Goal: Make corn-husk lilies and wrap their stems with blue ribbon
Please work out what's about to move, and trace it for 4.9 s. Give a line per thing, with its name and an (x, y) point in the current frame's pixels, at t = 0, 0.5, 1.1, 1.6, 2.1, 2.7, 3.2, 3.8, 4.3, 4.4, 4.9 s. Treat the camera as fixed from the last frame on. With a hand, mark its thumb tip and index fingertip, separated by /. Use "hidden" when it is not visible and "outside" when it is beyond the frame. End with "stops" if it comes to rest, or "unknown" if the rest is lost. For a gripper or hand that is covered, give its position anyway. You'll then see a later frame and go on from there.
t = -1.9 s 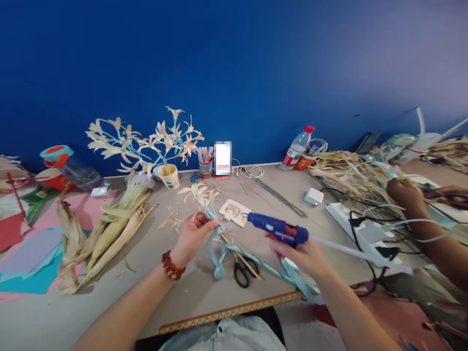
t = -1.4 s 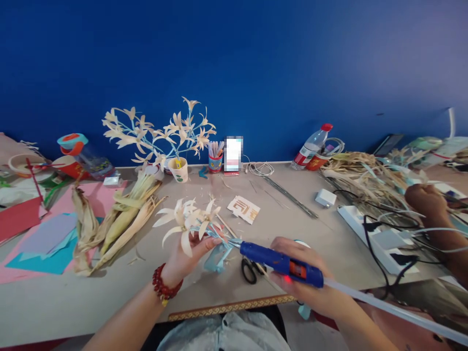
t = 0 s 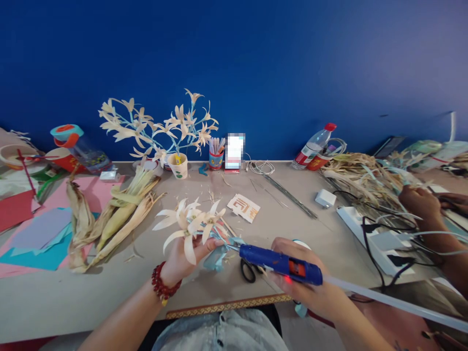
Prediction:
blue hot glue gun: (282, 264) (283, 265) (284, 266) (283, 267) (282, 270) (289, 265) (287, 221) (256, 220) (265, 224) stops
corn-husk lily sprig: (193, 221) (191, 223) (190, 222) (190, 222) (190, 219) (190, 216) (180, 212) (182, 208) (189, 203) (187, 203) (182, 206)
light blue ribbon strip: (216, 257) (216, 257) (215, 256) (215, 257) (215, 255) (216, 253) (221, 253) (220, 255) (218, 253) (217, 254) (209, 250)
left hand: (219, 240)/(221, 240) (219, 239)/(221, 240) (219, 239)/(220, 240) (219, 238)/(220, 238) (219, 236)/(221, 237) (217, 234)/(218, 231) (210, 231)/(211, 233) (211, 230)/(212, 229) (215, 226)/(212, 225) (214, 224)/(211, 224) (208, 222)/(208, 223)
right hand: (270, 273)/(280, 275) (271, 272)/(284, 277) (270, 275)/(281, 277) (272, 276)/(285, 279) (271, 277)/(282, 279) (276, 270)/(288, 273) (285, 232)/(286, 228) (273, 229)/(261, 218) (266, 244)/(261, 232) (247, 260)/(236, 256) (215, 269)/(213, 247)

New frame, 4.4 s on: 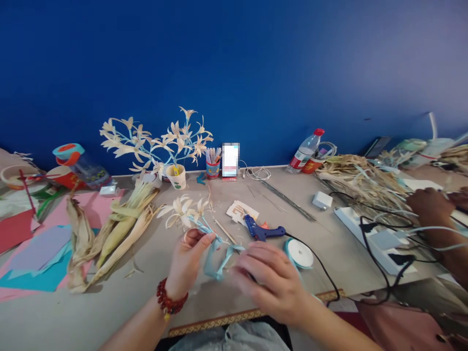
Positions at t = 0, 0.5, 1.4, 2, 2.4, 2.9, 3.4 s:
corn-husk lily sprig: (186, 214) (181, 217) (191, 236) (202, 228) (195, 236) (188, 233) (166, 208)
light blue ribbon strip: (217, 263) (210, 259) (251, 271) (251, 246) (253, 274) (254, 280) (235, 256)
left hand: (213, 233)/(210, 233) (208, 231)/(207, 232) (216, 242)/(218, 244) (227, 257)/(229, 258) (223, 263)/(227, 266) (220, 253)/(221, 258) (200, 229)/(198, 233)
right hand: (247, 267)/(235, 263) (216, 278)/(213, 256) (260, 282)/(250, 278) (256, 234)/(262, 239) (238, 245)/(246, 250) (239, 256)/(237, 251) (267, 270)/(256, 257)

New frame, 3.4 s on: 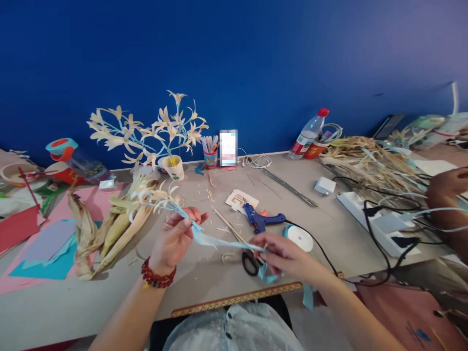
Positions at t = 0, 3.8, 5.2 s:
corn-husk lily sprig: (157, 199) (156, 237) (177, 211)
light blue ribbon strip: (230, 244) (247, 259) (212, 268)
left hand: (193, 218)/(192, 222) (199, 232)/(199, 236) (202, 223)/(200, 223)
right hand: (263, 256)/(253, 244) (247, 244)/(233, 251) (219, 236)/(203, 234)

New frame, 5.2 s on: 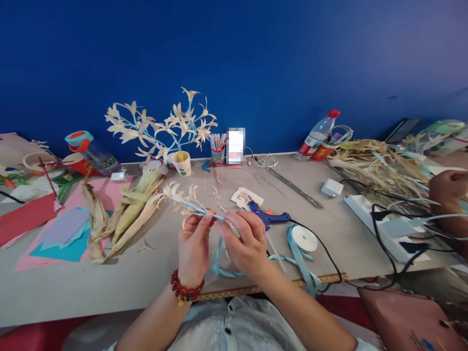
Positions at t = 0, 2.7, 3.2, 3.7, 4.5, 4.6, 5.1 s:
corn-husk lily sprig: (186, 203) (185, 216) (182, 211) (196, 202) (189, 202) (189, 203) (194, 204)
light blue ribbon strip: (219, 257) (243, 258) (240, 259) (237, 258) (230, 256) (228, 255) (238, 258)
left hand: (209, 215)/(208, 215) (215, 236)/(212, 240) (213, 233)/(209, 239) (213, 231)/(213, 229) (216, 232)/(215, 223) (217, 230)/(215, 224) (215, 232)/(220, 233)
right hand: (226, 229)/(211, 226) (224, 245)/(229, 246) (220, 245)/(220, 243) (221, 241)/(226, 241) (222, 235)/(228, 237) (224, 236)/(228, 236) (225, 238)/(231, 239)

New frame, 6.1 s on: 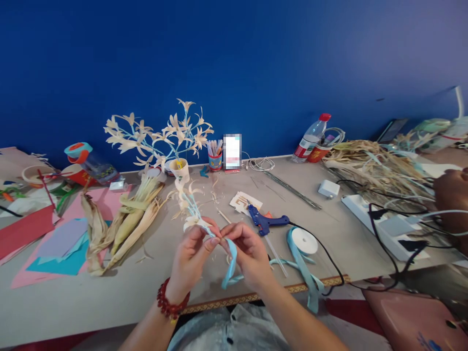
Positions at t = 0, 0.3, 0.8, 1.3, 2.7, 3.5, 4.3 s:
corn-husk lily sprig: (192, 206) (199, 203) (205, 202) (193, 213) (194, 209) (208, 203) (188, 223)
light blue ribbon strip: (233, 263) (241, 264) (233, 261) (236, 259) (225, 257) (212, 264) (233, 258)
right hand: (223, 242)/(229, 242) (224, 246)/(229, 245) (222, 241)/(230, 242) (226, 237)/(230, 238) (225, 235)/(225, 238) (227, 248)/(215, 248) (235, 244)/(235, 246)

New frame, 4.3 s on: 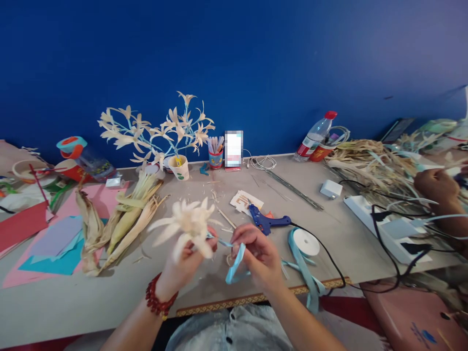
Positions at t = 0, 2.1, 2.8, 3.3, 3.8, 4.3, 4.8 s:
blue hot glue gun: (263, 220) (266, 213) (279, 197) (275, 242) (262, 252) (260, 253) (260, 254)
corn-husk lily sprig: (187, 224) hidden hidden (176, 228) (179, 221) stops
light blue ribbon strip: (235, 262) hidden hidden (211, 275) stops
right hand: (237, 248)/(237, 250) (279, 219)/(269, 209) (273, 196)/(272, 206) (267, 249)/(268, 249) (258, 260)/(262, 257) stops

